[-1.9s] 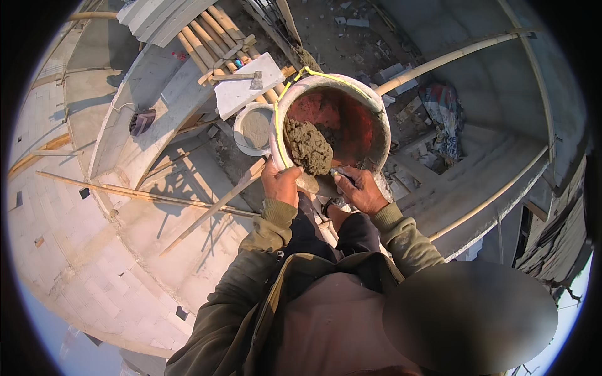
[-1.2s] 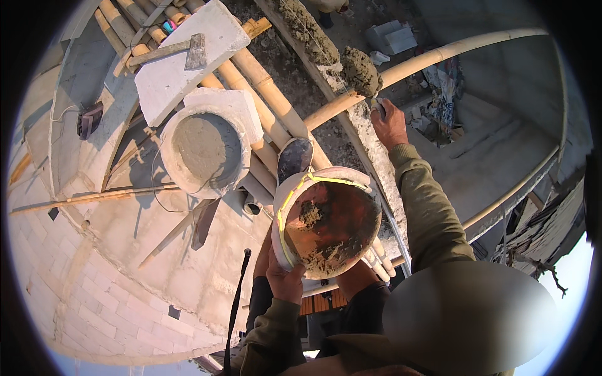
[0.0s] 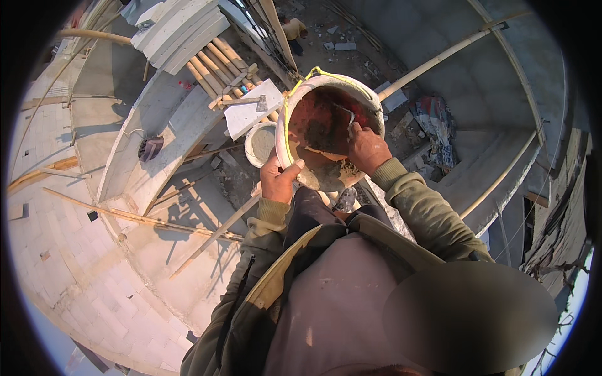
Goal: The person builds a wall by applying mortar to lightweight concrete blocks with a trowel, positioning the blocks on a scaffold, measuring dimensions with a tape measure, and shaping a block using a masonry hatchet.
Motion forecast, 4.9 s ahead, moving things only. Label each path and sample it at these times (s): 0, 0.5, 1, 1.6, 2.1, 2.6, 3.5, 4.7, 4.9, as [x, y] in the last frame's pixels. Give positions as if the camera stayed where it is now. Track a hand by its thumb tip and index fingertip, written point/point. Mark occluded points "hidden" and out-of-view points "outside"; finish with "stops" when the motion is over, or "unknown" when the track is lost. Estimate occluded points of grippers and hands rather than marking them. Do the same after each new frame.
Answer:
red-lined bucket with yellow handle: [330, 130] [329, 74] [346, 80] [352, 155] [328, 165] [311, 144] [306, 139] [329, 166] [319, 163]
masonry trowel: [340, 127] [335, 96] [350, 103] [339, 183] [327, 91] [307, 73] [331, 120] [383, 107] [403, 108]
left hand: [297, 163]/[293, 152] [286, 130]/[280, 119] [320, 139]/[313, 119] [326, 180]/[325, 174] [317, 189]/[313, 186] [309, 183]/[304, 184] [309, 180]/[307, 181] [327, 187]/[317, 182] [319, 187]/[302, 180]
right hand: [350, 150]/[352, 136] [368, 139]/[365, 123] [382, 126]/[387, 109] [352, 195]/[346, 196] [333, 109]/[331, 109] [308, 83]/[312, 79] [338, 123]/[339, 126] [384, 128]/[390, 124] [406, 130]/[409, 128]

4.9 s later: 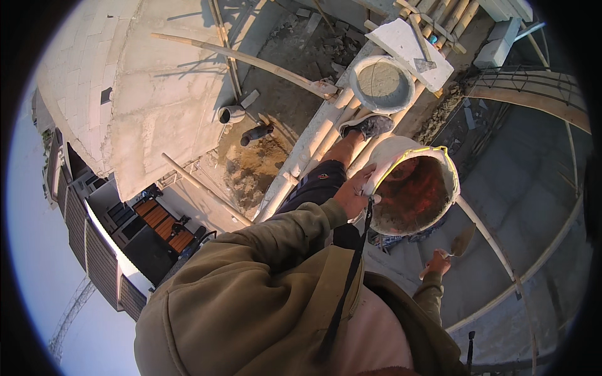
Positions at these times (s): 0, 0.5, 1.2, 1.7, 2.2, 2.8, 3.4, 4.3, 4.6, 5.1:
red-lined bucket with yellow handle: [407, 186] [294, 123] [320, 115] hidden hidden hidden hidden hidden hidden hidden
masonry trowel: [460, 243] [469, 226] [406, 218] [406, 218] [405, 181] [424, 149] [379, 218] [331, 204] hidden hidden
gray mortar bucket with wire handle: [382, 84] [382, 84] [382, 84] [382, 84] [381, 82] [417, 123] [379, 200] [347, 185] stops
left hand: [381, 197]/[380, 166] [274, 147]/[273, 145] [319, 202]/[320, 186] [340, 177]/[345, 153] [366, 77]/[355, 80] [401, 140]/[388, 154] [332, 157]/[340, 147] [347, 148]/[352, 138] [406, 150]/[407, 144] [438, 106]/[432, 109]
right hand: [439, 249]/[440, 250] [440, 240]/[443, 238] [382, 231]/[388, 232] [391, 222]/[390, 228] [397, 180]/[395, 186] [420, 149]/[412, 145] [369, 207]/[365, 209] [316, 196]/[309, 204] [351, 201]/[349, 201] [446, 104]/[447, 106]

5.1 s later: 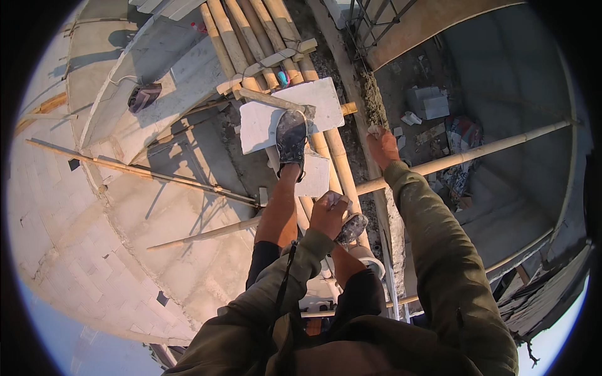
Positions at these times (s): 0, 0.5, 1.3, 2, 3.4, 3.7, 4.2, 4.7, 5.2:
turquoise tape measure: [282, 78] [291, 72] [324, 139] [389, 260] [405, 191] [400, 193] [400, 189] stops
left hand: [343, 199]/[343, 205] [328, 173]/[331, 178] [301, 152]/[309, 153] [322, 176]/[319, 164] [331, 166]/[328, 159] [332, 169]/[326, 162] stops
right hand: [363, 135]/[368, 130] [293, 80]/[300, 75] [327, 154]/[327, 132] [382, 271]/[380, 257] [401, 190]/[399, 187] [396, 192]/[394, 187] stops

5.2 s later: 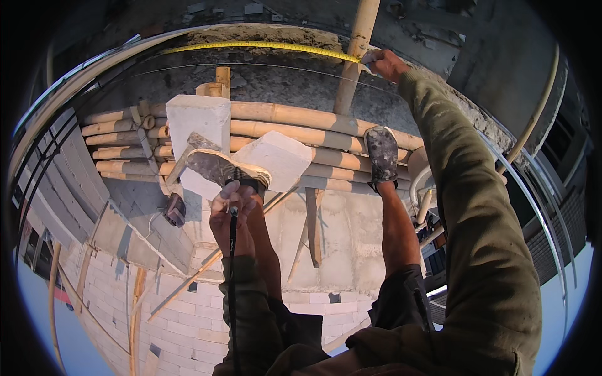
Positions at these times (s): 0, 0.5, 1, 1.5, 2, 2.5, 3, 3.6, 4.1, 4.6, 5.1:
turquoise tape measure: [369, 60] [412, 72] [402, 129] [344, 159] [328, 151] [311, 168] [311, 168] hidden hidden hidden hidden
wooden-handled masonry hatchet: [187, 156] [187, 156] [187, 156] [187, 156] [187, 156] [186, 158] [189, 151] [195, 175] [85, 327] hidden [22, 182]
white rectangular lightweight concrete block: hidden hidden hidden hidden hidden hidden hidden [57, 187] [57, 187] [57, 187] [67, 174]
left hand: [235, 194]/[235, 184] [241, 192]/[242, 181] [219, 198]/[220, 189] [215, 209]/[216, 201] [204, 211]/[206, 202] [195, 228]/[196, 220] [213, 223]/[214, 218] [190, 212]/[192, 204] [86, 294]/[85, 258] [42, 276]/[41, 269] [83, 226]/[97, 234]
right hand: [370, 64]/[363, 61] [403, 72]/[403, 59] [393, 126]/[401, 95] [335, 137]/[344, 143] [336, 133]/[343, 132] [205, 133]/[200, 127] [222, 128]/[216, 127] [217, 143]/[208, 130] [87, 315]/[92, 313] [51, 312]/[40, 297] [26, 159]/[26, 156]

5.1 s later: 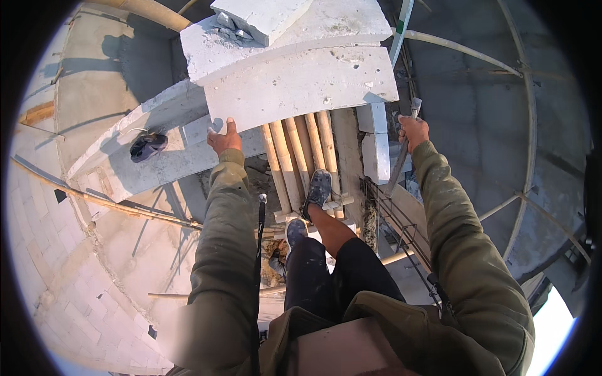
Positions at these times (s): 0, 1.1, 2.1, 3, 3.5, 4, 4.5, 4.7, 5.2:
wooden-handled masonry hatchet: [406, 139] [401, 40] [533, 48] [470, 55] [483, 44] [498, 56] [451, 57] [489, 54] [457, 63]
white rectangular lightweight concrete block: [299, 88] [289, 103] [303, 93] [310, 87] [304, 89] [311, 91] [313, 87] [310, 88] [317, 88]
left hand: [232, 119]/[206, 132] [202, 124]/[186, 132] [314, 104]/[318, 65] stops
right hand: [399, 116]/[402, 119] [388, 71]/[396, 71] [466, 93]/[459, 87] [408, 78]/[408, 89] [416, 73]/[418, 81] [419, 74]/[419, 81] [392, 93]/[398, 98] [414, 79]/[414, 84] [396, 82]/[393, 89]

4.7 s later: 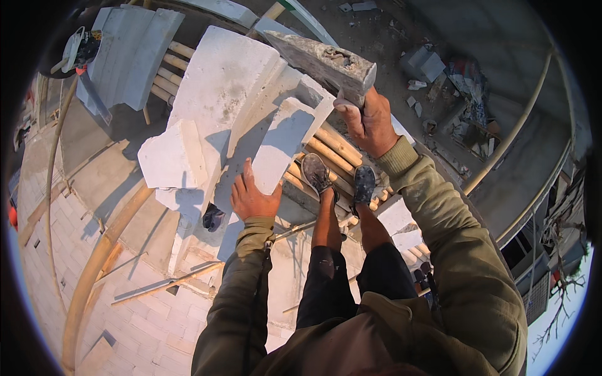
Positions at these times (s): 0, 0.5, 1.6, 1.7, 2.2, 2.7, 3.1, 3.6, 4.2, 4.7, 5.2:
wooden-handled masonry hatchet: [337, 75] [318, 72] [316, 86] [312, 91] [420, 289] [387, 342] [371, 326] [362, 340] [419, 358] [443, 342] hidden
white rectangular lightweight concrete block: [267, 164] [273, 159] [274, 150] [271, 148] [275, 149] hidden hidden hidden hidden hidden [472, 308]
left hand: [277, 185]/[247, 160] [278, 183]/[248, 158] [275, 184]/[244, 159] [274, 182]/[244, 157] [263, 187]/[234, 157] unknown
right hand: [328, 106]/[339, 98] [325, 100]/[334, 97] [321, 97]/[329, 95] [323, 103]/[331, 101] [409, 290]/[412, 290] [379, 346]/[375, 351] [364, 329]/[356, 331] [360, 342]/[351, 343] [416, 361]/[412, 360] [441, 344]/[438, 343] [476, 319]/[475, 317]

